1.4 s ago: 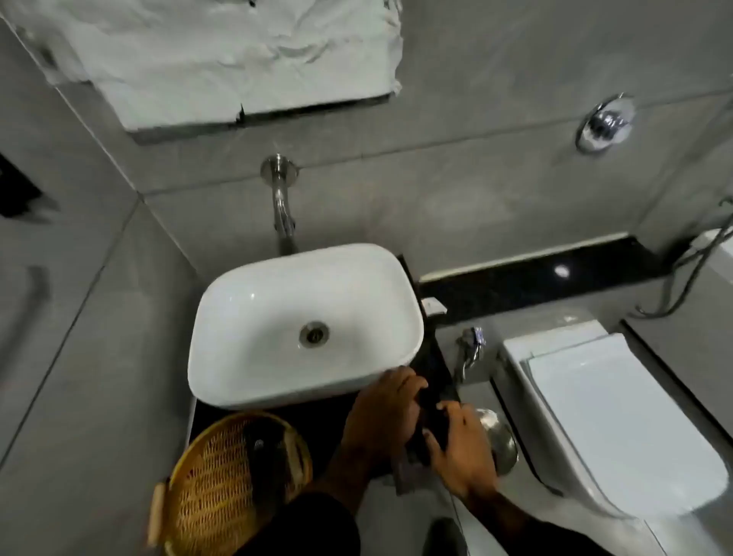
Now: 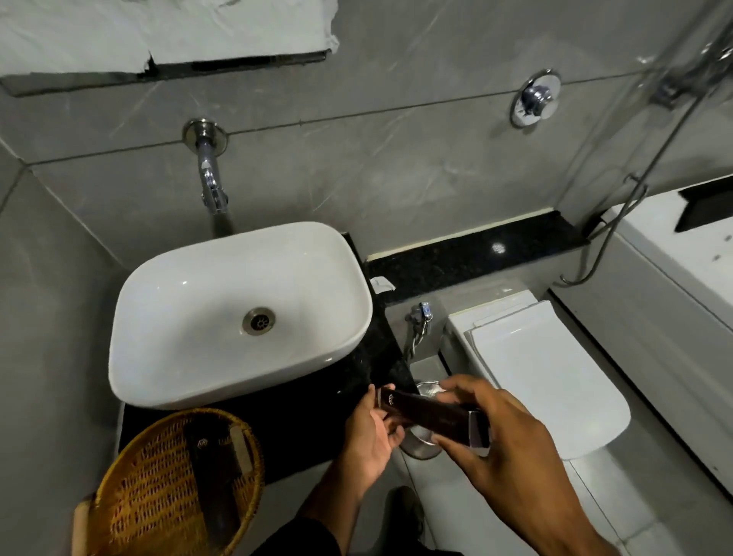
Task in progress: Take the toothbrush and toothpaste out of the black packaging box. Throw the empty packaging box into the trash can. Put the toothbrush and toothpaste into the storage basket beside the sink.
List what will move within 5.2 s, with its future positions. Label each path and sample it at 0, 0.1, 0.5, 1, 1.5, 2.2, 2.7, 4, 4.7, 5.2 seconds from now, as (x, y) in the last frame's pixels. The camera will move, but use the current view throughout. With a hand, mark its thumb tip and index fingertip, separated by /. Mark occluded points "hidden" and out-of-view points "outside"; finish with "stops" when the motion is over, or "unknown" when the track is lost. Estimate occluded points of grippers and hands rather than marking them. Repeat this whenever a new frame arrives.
black packaging box: (433, 416) (438, 413) (463, 417) (464, 426) (470, 400) (478, 389) (461, 389) hidden hidden hidden
white toothbrush: hidden hidden hidden (417, 366) (471, 325) (447, 371) (404, 374) (180, 478) (174, 484) (179, 501)
small toothpaste tube: hidden hidden hidden (414, 346) (465, 283) (443, 334) (409, 352) (156, 507) (152, 491) (144, 499)
left hand: (371, 389)/(393, 389) (373, 382)/(394, 387) (411, 390)/(424, 399) (399, 313)/(400, 330) (447, 218)/(457, 247) (429, 275)/(439, 301) (384, 306)/(405, 322) (164, 496)/(129, 484) (155, 494)/(141, 476) (141, 492)/(136, 484)
right hand: (425, 457)/(430, 390) (429, 451)/(430, 384) (437, 460)/(447, 371) (477, 492)/(478, 442) (458, 430)/(469, 404) (472, 362)/(480, 353) (405, 369)/(397, 408) (181, 485)/(180, 487) (167, 507)/(166, 504) (227, 525)/(230, 524)

